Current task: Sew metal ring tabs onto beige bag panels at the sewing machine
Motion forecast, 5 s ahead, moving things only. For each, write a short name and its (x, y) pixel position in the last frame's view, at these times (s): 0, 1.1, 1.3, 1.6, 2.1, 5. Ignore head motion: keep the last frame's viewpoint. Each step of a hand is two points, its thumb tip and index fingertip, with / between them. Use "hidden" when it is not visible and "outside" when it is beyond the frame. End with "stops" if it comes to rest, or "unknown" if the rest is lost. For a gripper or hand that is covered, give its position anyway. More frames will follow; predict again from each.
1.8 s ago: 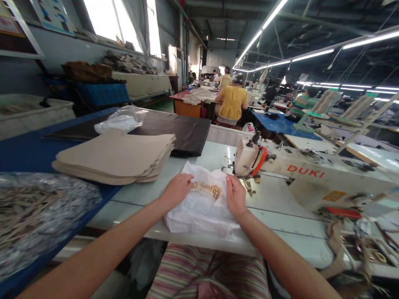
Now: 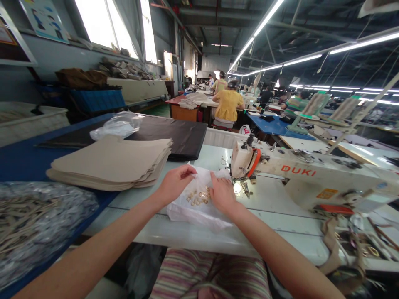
left hand: (195, 176)/(196, 177) (186, 171)/(193, 167) (187, 168)/(193, 164) (190, 165)/(196, 162) (194, 158)/(199, 155) (160, 201)/(154, 194)
right hand: (212, 187)/(211, 175) (207, 172)/(201, 173) (208, 169)/(201, 170) (208, 166)/(201, 167) (208, 161)/(201, 162) (198, 215)/(187, 214)

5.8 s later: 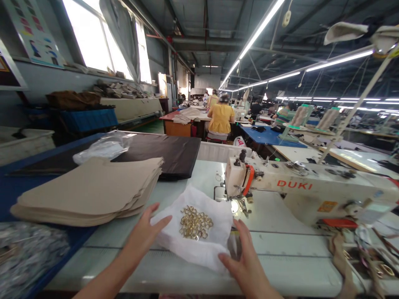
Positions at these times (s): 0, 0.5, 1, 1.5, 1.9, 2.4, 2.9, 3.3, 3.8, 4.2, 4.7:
white wrapping sheet with gold rings: (195, 226) (194, 226) (193, 227) (202, 232) (257, 245) (282, 206) (282, 203) (280, 205) (278, 207) stops
left hand: (169, 213)/(162, 206) (175, 217)/(180, 209) (183, 211)/(187, 209) (186, 227)/(184, 227) (249, 231)/(249, 235) (271, 187)/(271, 186) (265, 204)/(273, 196) (263, 206)/(268, 212) (258, 209)/(262, 212) (259, 204)/(265, 206) (258, 207)/(258, 202)
right hand: (225, 257)/(233, 224) (216, 252)/(222, 215) (210, 248)/(215, 214) (220, 242)/(223, 216) (275, 254)/(271, 239) (293, 217)/(289, 203) (298, 224)/(296, 204) (301, 221)/(291, 219) (297, 237)/(293, 232) (290, 235)/(288, 220) (287, 235)/(284, 214)

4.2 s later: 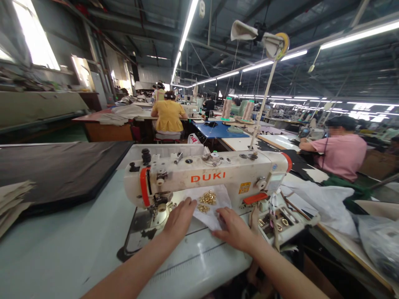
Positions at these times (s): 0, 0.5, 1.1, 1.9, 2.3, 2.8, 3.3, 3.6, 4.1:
left hand: (186, 210)/(195, 208) (187, 213)/(189, 206) (193, 209)/(194, 205) (189, 215)/(190, 196) (189, 213)/(194, 211) (188, 215)/(195, 214) (185, 208)/(189, 202) (193, 204)/(194, 194) (191, 205)/(195, 192)
right hand: (216, 232)/(215, 216) (215, 233)/(216, 209) (216, 230)/(219, 214) (219, 222)/(215, 219) (223, 212)/(215, 212) (222, 212)/(217, 213) (220, 217)/(220, 218) (217, 215)/(216, 214) (212, 219)/(217, 194)

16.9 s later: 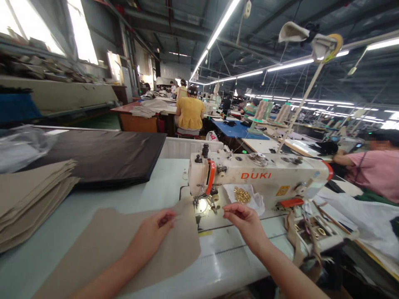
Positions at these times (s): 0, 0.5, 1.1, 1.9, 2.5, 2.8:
small beige fabric tab: (176, 218) (190, 230) (191, 237) (187, 242) (183, 249) (184, 258)
gold metal ring: (224, 211) (195, 228) (195, 232) (193, 241) (188, 249) (187, 252)
left hand: (176, 222)/(177, 219) (188, 232)/(192, 237) (185, 241)/(190, 247) (182, 244)/(184, 244) (183, 244)/(184, 246) (188, 255)/(185, 257)
right hand: (222, 215)/(222, 212) (195, 233)/(194, 227) (198, 237)/(194, 233) (196, 242)/(193, 246) (188, 249)/(191, 248) (186, 253)/(189, 251)

